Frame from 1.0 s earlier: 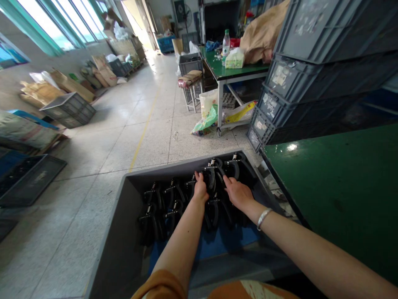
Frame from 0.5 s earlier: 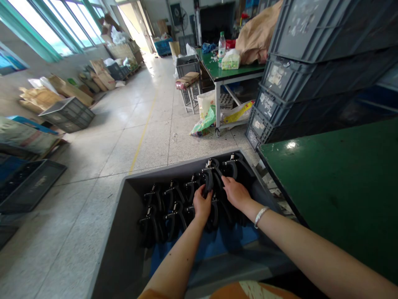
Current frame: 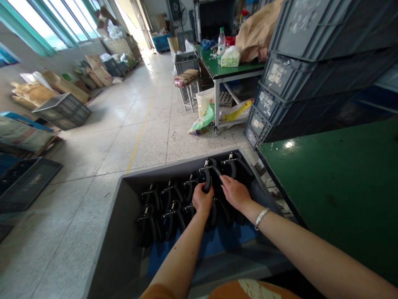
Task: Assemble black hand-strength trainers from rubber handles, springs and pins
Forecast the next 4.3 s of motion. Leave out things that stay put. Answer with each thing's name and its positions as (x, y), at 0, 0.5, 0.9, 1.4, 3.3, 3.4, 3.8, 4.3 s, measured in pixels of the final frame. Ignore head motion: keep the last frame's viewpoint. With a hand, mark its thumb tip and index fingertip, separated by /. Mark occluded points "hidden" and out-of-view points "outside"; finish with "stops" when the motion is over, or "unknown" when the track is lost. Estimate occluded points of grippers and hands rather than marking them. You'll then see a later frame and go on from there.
left hand: (211, 187)/(208, 185) (214, 188)/(204, 178) (208, 189)/(200, 175) (197, 168)/(207, 170) (212, 189)/(207, 189) (212, 188)/(207, 188) unknown
right hand: (224, 185)/(220, 177) (225, 183)/(222, 177) (226, 186)/(222, 179) (294, 209)/(288, 192) (311, 213)/(304, 200) (313, 213)/(306, 201) (361, 231)/(347, 213) unknown

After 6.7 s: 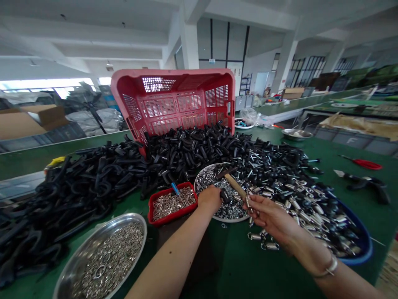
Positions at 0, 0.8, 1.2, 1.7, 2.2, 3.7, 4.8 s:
black gripper handle with adjustment slot: (223, 196) (201, 234) (200, 242) (195, 240) (197, 240) (189, 238) (192, 240)
silver coil spring: (248, 202) (212, 214) (206, 217) (193, 215) (195, 214) (190, 212) (195, 214)
left hand: (221, 198)/(221, 196) (208, 216)/(207, 215) (202, 218)/(204, 220) (205, 224)/(202, 223) (204, 224)/(202, 227) (188, 215)/(192, 220) (193, 215)/(201, 217)
right hand: (250, 202)/(247, 200) (214, 212)/(214, 208) (210, 211)/(212, 211) (195, 218)/(193, 209) (195, 218)/(193, 210) (269, 196)/(266, 191) (205, 209)/(202, 211)

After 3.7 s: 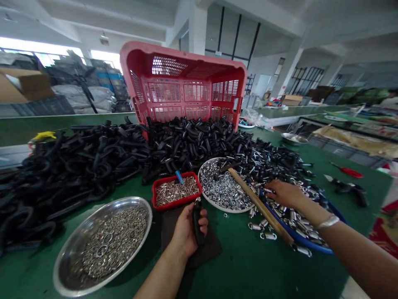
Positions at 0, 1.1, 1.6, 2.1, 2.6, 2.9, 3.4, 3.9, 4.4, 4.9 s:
black gripper handle with adjustment slot: (197, 224) (199, 226) (199, 225) (196, 225) (195, 224) (188, 219) (190, 211) stops
silver coil spring: (198, 200) (202, 202) (198, 202) (197, 201) (196, 200) (190, 195) (186, 191) (187, 194) stops
adjustment screw with black knob: hidden (210, 203) (202, 203) (200, 203) (199, 203) (192, 213) (196, 205) (203, 201) stops
left hand: (196, 203)/(200, 208) (201, 203)/(208, 206) (198, 201)/(203, 205) (195, 199)/(201, 205) (194, 199)/(202, 206) (179, 200)/(196, 209) (187, 199)/(194, 206) (200, 202)/(198, 205) (195, 198)/(195, 203) (195, 198)/(197, 204)
right hand: (271, 192)/(267, 188) (214, 199)/(210, 200) (206, 205)/(199, 202) (211, 180)/(210, 177) (204, 203)/(198, 196) (201, 225)/(192, 219) (198, 212)/(197, 203) (206, 197)/(210, 215) (204, 197)/(204, 211) (205, 197)/(207, 215)

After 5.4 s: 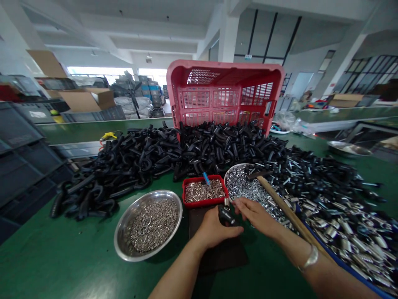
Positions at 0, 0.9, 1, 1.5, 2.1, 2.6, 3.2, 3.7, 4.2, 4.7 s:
black gripper handle with adjustment slot: (223, 216) (214, 223) (214, 223) (214, 223) (214, 223) (219, 226) (214, 226) (215, 223) (236, 217) (222, 221)
silver coil spring: (226, 202) (229, 223) (229, 223) (229, 223) (229, 223) (230, 224) (229, 225) (230, 221) (230, 213) (230, 205)
adjustment screw with black knob: (231, 221) (220, 232) (220, 232) (220, 232) (220, 232) (220, 232) (219, 235) (222, 230) (244, 224) hidden
wooden-handled hammer: (282, 205) (282, 199) (283, 201) (282, 200) (282, 200) (283, 202) (255, 232) (276, 214) (284, 201) (284, 201)
small silver pin: hidden hidden hidden (208, 192) (220, 216) hidden hidden hidden hidden hidden
left hand: (242, 229)/(235, 214) (206, 192)/(203, 192) (206, 193)/(205, 191) (211, 190)/(209, 194) (222, 211)/(220, 212) (223, 217)/(220, 216) (220, 244)/(213, 216) (222, 240)/(214, 215) (248, 232)/(227, 210) (166, 166)/(161, 155)
right hand: (232, 202)/(231, 212) (270, 206)/(269, 203) (277, 207)/(275, 205) (284, 208)/(285, 206) (286, 209)/(287, 207) (280, 208)/(282, 204) (279, 261)/(260, 232) (283, 235)/(275, 210) (238, 205)/(231, 207) (224, 207)/(224, 211)

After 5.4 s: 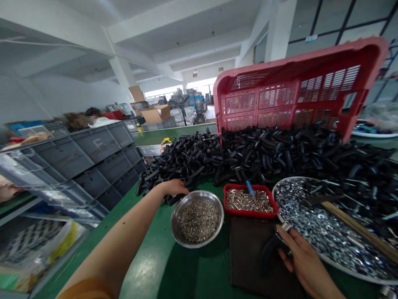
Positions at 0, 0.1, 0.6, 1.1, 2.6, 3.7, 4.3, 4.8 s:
black gripper handle with adjustment slot: (271, 247) (272, 246) (273, 247) (274, 250) (272, 252) (255, 251) (251, 252) (251, 252)
curved black gripper handle: (176, 199) (188, 187) (169, 217) (192, 222) (266, 231) (260, 231) (255, 229) (255, 229)
silver coil spring: (286, 227) (288, 226) (288, 228) (285, 230) (271, 232) (266, 239) stops
left hand: (188, 194)/(186, 190) (191, 191)/(187, 188) (181, 209)/(180, 205) (188, 199)/(198, 207) (287, 256)/(260, 225) (274, 269)/(256, 211) (246, 208)/(243, 202) (240, 197)/(238, 195)
right hand: (277, 228)/(275, 230) (277, 228)/(276, 232) (279, 228)/(278, 232) (277, 233)/(278, 236) (265, 231)/(258, 232) (264, 201)/(265, 202) (267, 204)/(265, 203) (250, 202)/(249, 201)

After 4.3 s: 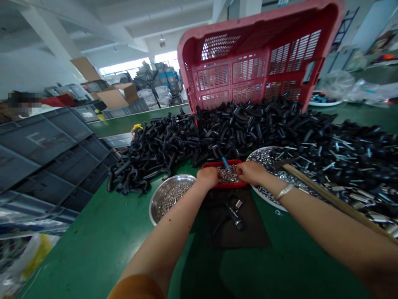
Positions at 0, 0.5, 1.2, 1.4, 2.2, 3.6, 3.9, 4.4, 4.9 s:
black gripper handle with adjustment slot: (226, 218) (226, 218) (226, 218) (226, 218) (232, 219) (230, 222) (231, 222) (230, 223) (234, 226)
curved black gripper handle: (223, 199) (223, 199) (223, 199) (223, 199) (230, 201) (230, 210) (230, 209) (225, 212) (219, 210)
silver coil spring: (238, 204) (238, 204) (238, 204) (238, 204) (238, 204) (241, 212) (240, 211) (237, 213) (240, 211)
adjustment screw with black knob: (239, 223) (239, 223) (239, 223) (239, 223) (239, 225) (238, 229) stops
wooden-handled hammer: (322, 190) (322, 190) (322, 190) (322, 190) (322, 190) (320, 191) (302, 216) (273, 230) (328, 186)
small silver pin: hidden hidden (231, 174) (239, 180) (239, 196) hidden hidden hidden hidden
left hand: (222, 182)/(220, 178) (217, 173)/(215, 172) (225, 200)/(228, 200) (226, 201)/(228, 198) (241, 218)/(231, 205) (246, 244)/(231, 198) (246, 243)/(231, 198) (245, 244)/(230, 198) (242, 239)/(230, 211)
right hand: (240, 175)/(239, 175) (226, 176)/(225, 176) (233, 173)/(230, 173) (242, 180)/(238, 181) (244, 195)/(240, 197) (325, 199)/(327, 197) (330, 239)/(312, 214) (300, 250)/(278, 223) (337, 193)/(330, 183)

